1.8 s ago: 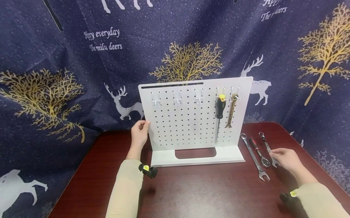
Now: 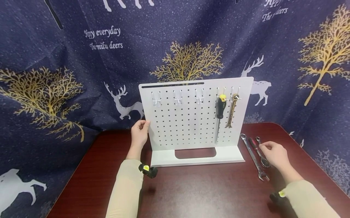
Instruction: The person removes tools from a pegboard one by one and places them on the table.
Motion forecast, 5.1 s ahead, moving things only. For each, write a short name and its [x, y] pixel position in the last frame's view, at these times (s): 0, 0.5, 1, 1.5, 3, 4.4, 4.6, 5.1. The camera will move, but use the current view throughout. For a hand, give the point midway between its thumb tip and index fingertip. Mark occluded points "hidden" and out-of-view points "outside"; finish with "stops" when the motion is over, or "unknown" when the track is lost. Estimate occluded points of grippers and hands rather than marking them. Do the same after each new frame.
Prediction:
black and yellow screwdriver: [219, 118] [219, 118] [219, 118] [219, 118] [222, 125] [239, 132] [242, 134] [253, 135]
right hand: [262, 146] [246, 140] [234, 134] [223, 126] [219, 136] [235, 144] [238, 145] [251, 146]

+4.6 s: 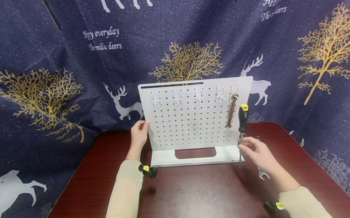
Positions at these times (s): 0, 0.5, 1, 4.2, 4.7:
black and yellow screwdriver: [242, 133] [253, 135] [262, 137] [271, 148] [271, 148]
right hand: [238, 145] [251, 145] [262, 146] unknown

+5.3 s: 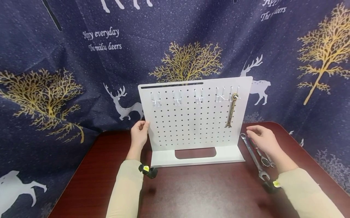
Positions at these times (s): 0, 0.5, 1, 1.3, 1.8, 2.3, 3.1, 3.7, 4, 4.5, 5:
gold combination wrench: [231, 111] [231, 111] [229, 111] [228, 112] [232, 115] [235, 118] [239, 121] [244, 122] [248, 124] [259, 129] [268, 135]
right hand: [248, 130] [238, 123] [228, 120] [225, 122] [227, 125] [231, 131] [236, 133] [241, 135] [245, 138] [256, 142] [268, 146]

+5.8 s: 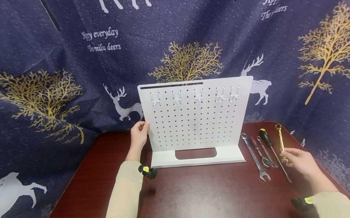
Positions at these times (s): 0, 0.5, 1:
gold combination wrench: [282, 143] [282, 149] [282, 152]
right hand: [282, 153] [286, 156] [290, 157]

